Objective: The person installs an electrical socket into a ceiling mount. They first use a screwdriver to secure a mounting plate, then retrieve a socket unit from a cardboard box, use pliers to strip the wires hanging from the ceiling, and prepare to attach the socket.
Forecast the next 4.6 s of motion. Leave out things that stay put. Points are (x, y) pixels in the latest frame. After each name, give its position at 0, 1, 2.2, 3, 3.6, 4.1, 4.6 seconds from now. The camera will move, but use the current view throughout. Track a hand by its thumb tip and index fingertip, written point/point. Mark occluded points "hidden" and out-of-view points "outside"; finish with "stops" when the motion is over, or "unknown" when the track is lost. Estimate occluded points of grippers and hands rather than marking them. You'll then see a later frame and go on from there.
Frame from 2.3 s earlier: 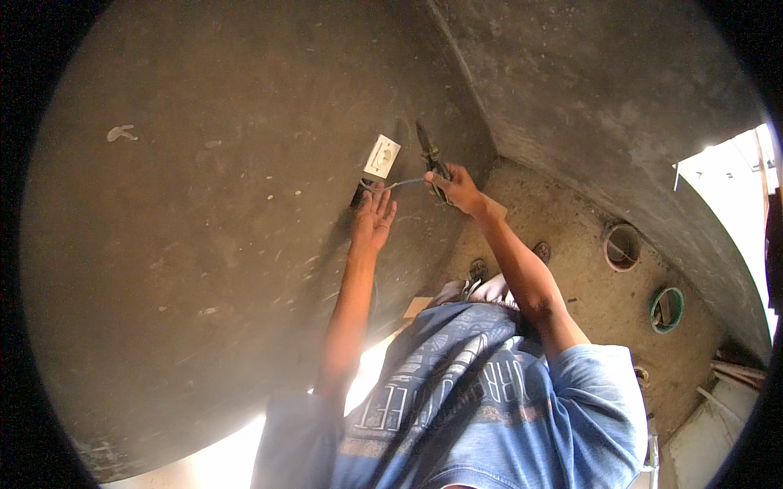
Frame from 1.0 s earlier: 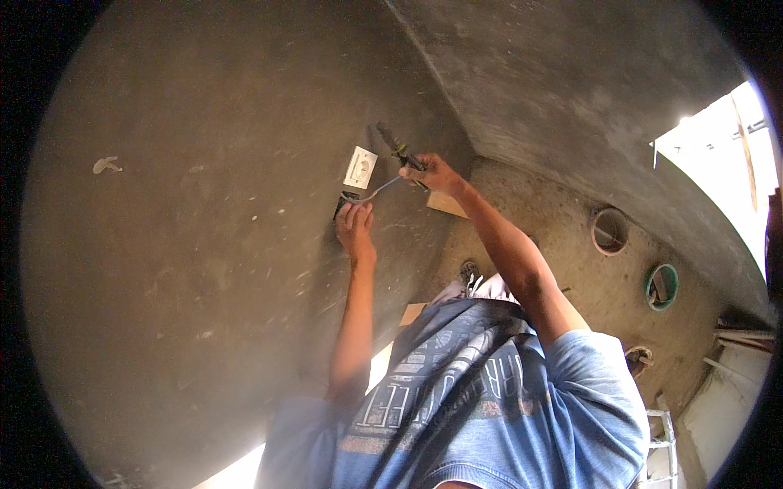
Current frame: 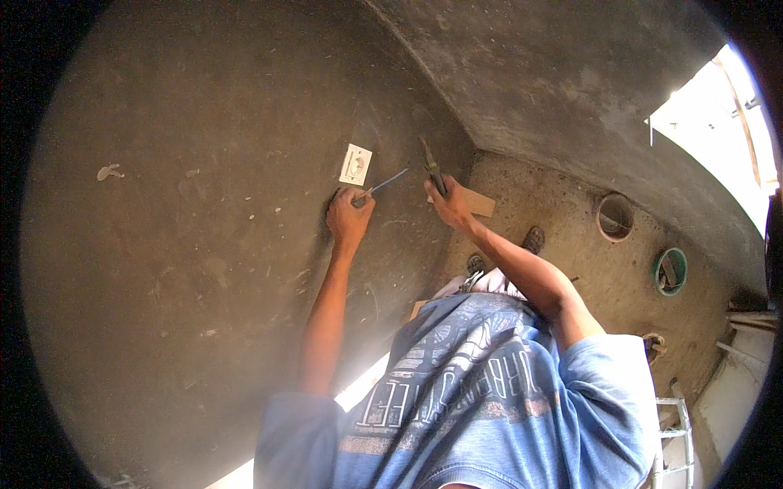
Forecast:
black and green wire stripper pliers: (433, 169) (391, 214) (390, 215) (388, 193) (375, 184) (372, 188) (382, 180)
blue wire piece: (388, 181) (387, 178) (395, 180) (396, 175) (382, 162) (380, 163) (391, 157)
left hand: (367, 196)/(361, 194) (366, 194)/(358, 193) (367, 196)/(362, 193) (368, 193)/(364, 195) (386, 195)/(364, 187) (382, 195)/(362, 191) (378, 192)/(359, 194)
right hand: (426, 185)/(434, 186) (394, 233)/(403, 231) (387, 235)/(395, 225) (394, 209)/(401, 191) (379, 202)/(388, 198) (376, 206)/(384, 202) (372, 195)/(378, 199)

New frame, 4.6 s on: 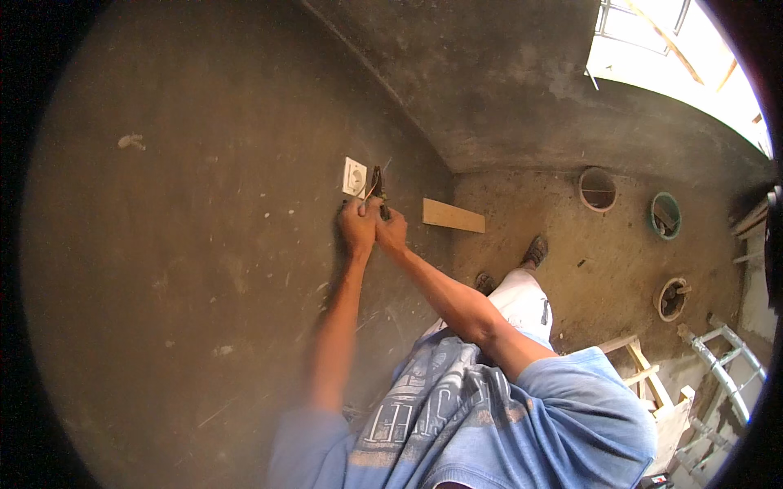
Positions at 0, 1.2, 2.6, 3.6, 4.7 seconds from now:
black and green wire stripper pliers: (379, 194) (376, 226) (549, 330) (561, 336) (401, 226)
blue wire piece: (384, 169) (384, 173) (618, 314) hidden hidden
left hand: (378, 203)/(361, 210) (358, 215)/(354, 213) (609, 324)/(606, 319) (625, 325)/(620, 322) (376, 193)/(373, 197)
right hand: (373, 209)/(379, 214) (384, 226)/(392, 225) (557, 354)/(559, 352) (567, 364)/(568, 361) (412, 211)/(415, 216)

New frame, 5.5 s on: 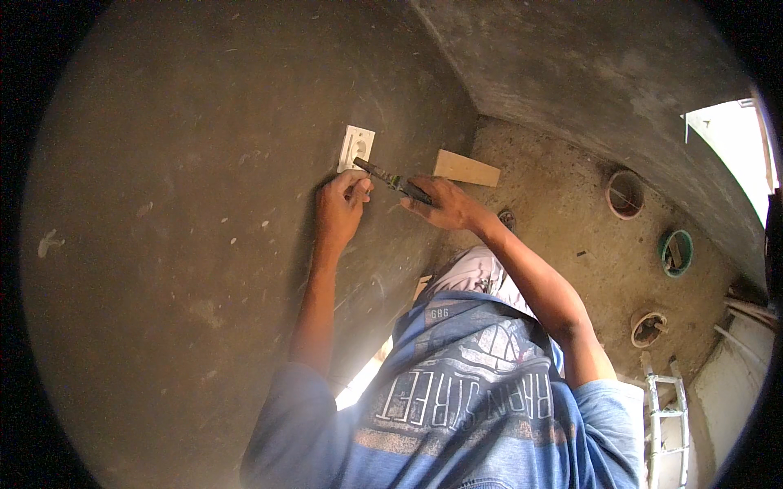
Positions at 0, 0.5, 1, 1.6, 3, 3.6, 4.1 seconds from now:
black and green wire stripper pliers: (395, 182) (392, 173) (509, 202) (576, 443) (563, 455) hidden hidden
white socket unit: hidden hidden hidden hidden hidden (649, 416) (472, 222)
left hand: (369, 179)/(367, 180) (368, 179)/(366, 179) (367, 168)/(361, 148) outside (536, 404)/(534, 391) (435, 236)/(449, 232) (342, 186)/(353, 171)
right hand: (404, 201)/(413, 189) (401, 202)/(415, 198) (512, 239)/(511, 231) (561, 468)/(563, 474) outside (627, 434)/(636, 417) (508, 226)/(485, 219)

